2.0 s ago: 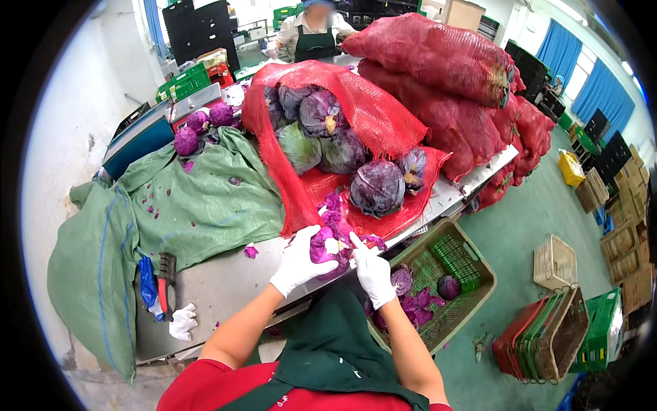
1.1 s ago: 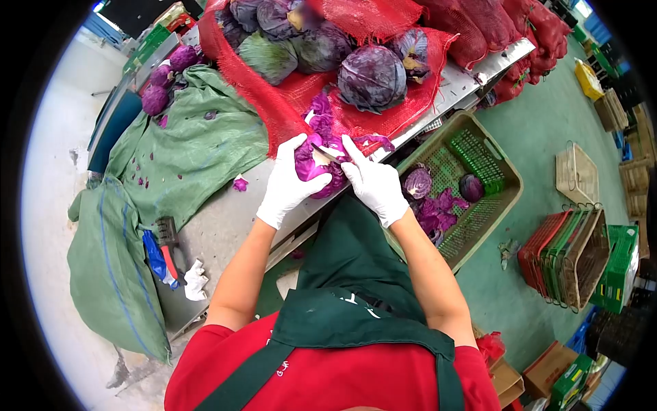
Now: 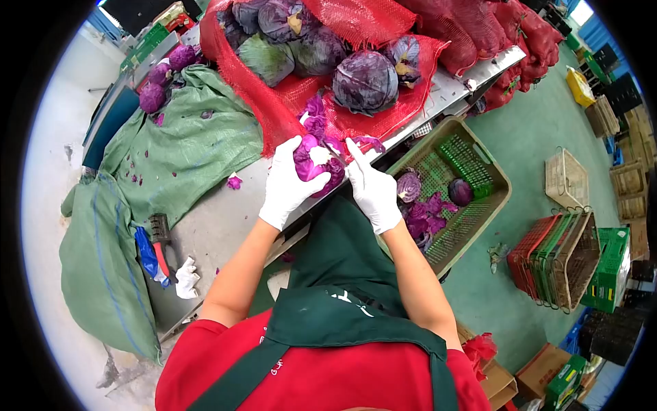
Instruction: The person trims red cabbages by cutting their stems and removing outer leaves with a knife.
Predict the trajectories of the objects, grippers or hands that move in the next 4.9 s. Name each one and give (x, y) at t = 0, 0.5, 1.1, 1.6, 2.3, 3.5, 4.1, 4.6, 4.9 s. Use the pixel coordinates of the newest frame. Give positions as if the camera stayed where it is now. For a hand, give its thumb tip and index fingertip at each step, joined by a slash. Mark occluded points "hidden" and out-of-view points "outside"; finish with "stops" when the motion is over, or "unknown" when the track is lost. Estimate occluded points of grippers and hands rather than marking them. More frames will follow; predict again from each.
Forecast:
curved knife with wooden handle: (342, 159) (330, 156) (344, 162) (356, 165) (355, 158) (442, 175) (348, 169) (323, 162) (320, 152)
left hand: (324, 177)/(297, 138) (324, 180)/(296, 140) (324, 181)/(298, 142) (322, 182)/(297, 143) (324, 184)/(296, 143) (317, 185)/(297, 134) (331, 190)/(298, 142) stops
right hand: (348, 166)/(352, 142) (332, 165)/(341, 138) (348, 168)/(350, 148) (360, 164)/(365, 161) (357, 151)/(361, 151) (438, 176)/(448, 169) (355, 177)/(357, 164) (333, 168)/(337, 141) (323, 162)/(333, 141)

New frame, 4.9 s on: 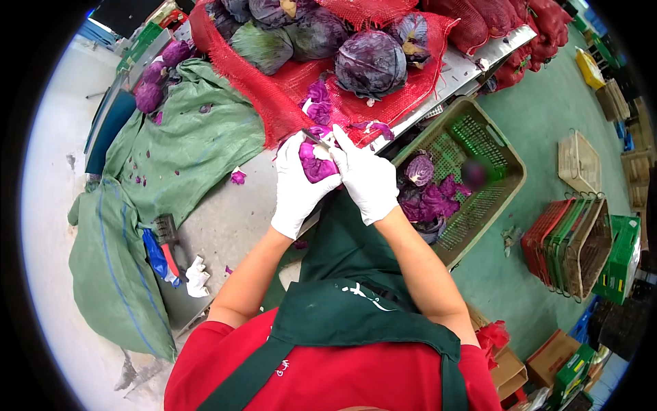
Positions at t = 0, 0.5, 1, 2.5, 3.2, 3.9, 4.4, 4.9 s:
small bright purple cabbage: (318, 158) (321, 164) (299, 170) (331, 174) (349, 171) (313, 165) (301, 181) (336, 210)
curved knife with wooden handle: (325, 143) (353, 137) (434, 149) (404, 158) (377, 165) (343, 175) (445, 148) (386, 160)
left hand: (343, 181)/(300, 135) (343, 185)/(303, 137) (295, 192)/(272, 152) (324, 195)/(314, 147) (345, 195)/(337, 145) (310, 164)/(290, 132) (255, 161)/(285, 148) (329, 196)/(344, 171)
right hand: (329, 154)/(339, 130) (331, 150)/(356, 111) (426, 152)/(431, 147) (399, 170)/(389, 165) (381, 166)/(374, 146) (325, 191)/(341, 169) (427, 159)/(431, 158) (361, 189)/(362, 188)

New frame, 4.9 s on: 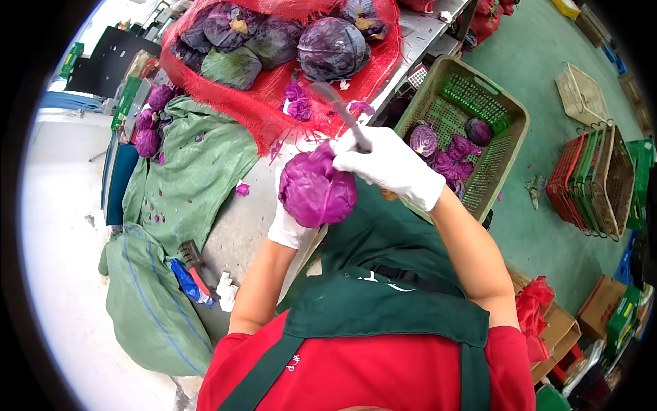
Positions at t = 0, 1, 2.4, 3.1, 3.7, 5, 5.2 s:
small bright purple cabbage: (317, 189) (320, 213) (135, 210) stops
large dark red cabbage: (333, 49) (333, 49) (344, 63) (324, 115) (325, 119) (324, 112) (316, 115)
curved knife with wooden handle: (355, 129) (369, 129) (403, 59) (409, 174) (366, 120) (354, 103) (352, 101)
left hand: (317, 180)/(329, 155) (360, 236)/(361, 201) (355, 85)/(335, 42) (342, 127)/(302, 78) (334, 124)/(303, 80) (335, 94)/(301, 72) (317, 101)/(292, 80)
right hand: (337, 164)/(340, 163) (354, 154)/(360, 159) (390, 50)/(383, 43) (396, 186)/(392, 167) (368, 129)/(371, 120) (366, 110)/(369, 112) (362, 116)/(365, 110)

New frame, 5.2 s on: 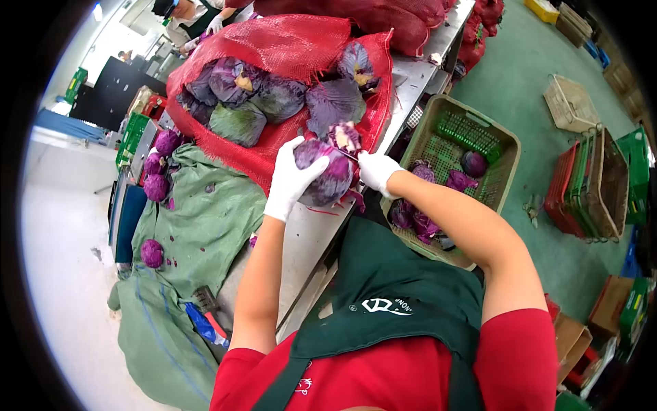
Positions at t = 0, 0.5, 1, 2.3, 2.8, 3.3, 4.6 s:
large dark red cabbage: (322, 172) (303, 210) (288, 210) (303, 202) (306, 200) (288, 209) (292, 200)
curved knife with wooden handle: (354, 156) (390, 160) (431, 166) (326, 193) (390, 178) (438, 169) (341, 171)
cut cabbage stem end: (345, 137) (336, 170) hidden (447, 217) stops
left hand: (324, 163)/(299, 141) (294, 204)/(269, 187) (264, 210)/(259, 199) (290, 197)/(272, 189) (289, 199)/(268, 196) (258, 214)/(259, 202) (261, 200)/(257, 192)
right hand: (364, 170)/(366, 164) (330, 185)/(334, 156) (435, 180)/(435, 170) (329, 201)/(327, 178) (341, 179)/(338, 172) (434, 185)/(445, 158) (329, 192)/(337, 178)

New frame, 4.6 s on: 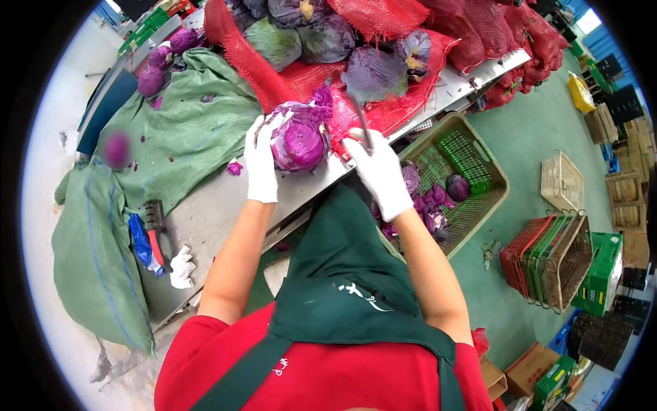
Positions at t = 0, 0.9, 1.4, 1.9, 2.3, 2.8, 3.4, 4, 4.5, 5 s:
large dark red cabbage: (298, 139) (310, 156) (336, 131) (343, 128) (332, 120) (341, 120) (338, 125) (346, 134) (350, 138) (330, 137)
curved knife with wooden handle: (365, 130) (359, 131) (376, 117) (375, 163) (382, 179) (351, 118) (431, 134) (432, 153) (402, 113) (442, 157)
purple cabbage leaf: hidden hidden hidden hidden hidden hidden hidden hidden (389, 135) (410, 172)
left hand: (268, 124)/(264, 117) (285, 139)/(269, 127) (325, 110)/(315, 97) (333, 106)/(321, 93) (311, 91)/(311, 88) (316, 101)/(307, 100) (324, 107)/(309, 98) (348, 119)/(333, 99) (352, 129)/(340, 100) (317, 135)/(309, 106)
right hand: (348, 144)/(356, 136) (355, 145)/(350, 139) (376, 133)/(373, 125) (376, 177)/(379, 182) (382, 196)/(382, 197) (357, 130)/(370, 104) (411, 141)/(436, 128) (423, 158)/(439, 149) (401, 127)/(401, 121) (430, 163)/(436, 167)

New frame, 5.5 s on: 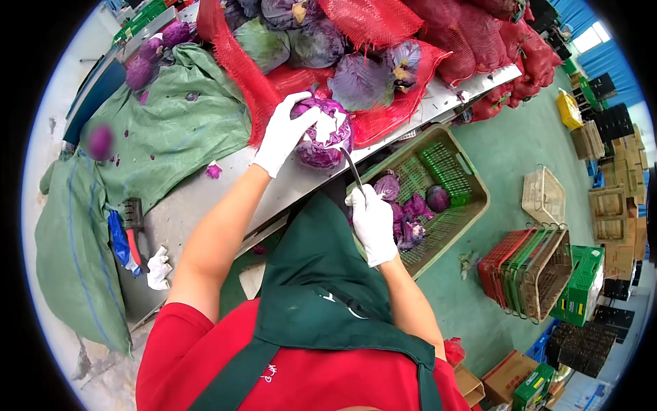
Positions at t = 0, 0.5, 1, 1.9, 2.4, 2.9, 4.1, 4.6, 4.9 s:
large dark red cabbage: (321, 134) (320, 134) (317, 128) (320, 130) (308, 146) (301, 151) (296, 141) stops
curved knife with wooden handle: (354, 173) (353, 173) (365, 176) (369, 117) (355, 130) (337, 147) (340, 177) (325, 135) hidden
left hand: (317, 113)/(311, 98) (315, 113)/(307, 97) (303, 109)/(295, 100) (305, 126)/(289, 109) (315, 146)/(309, 101) (294, 142)/(278, 117) (290, 116)/(290, 107) (290, 115)/(282, 108) (283, 118)/(275, 111)
right hand: (354, 191)/(353, 197) (351, 191)/(351, 195) (366, 193)/(359, 190) (364, 134)/(366, 130) (403, 167)/(416, 152) (340, 151)/(341, 135) (347, 190)/(351, 197) (324, 146)/(338, 121) (356, 138)/(352, 124)

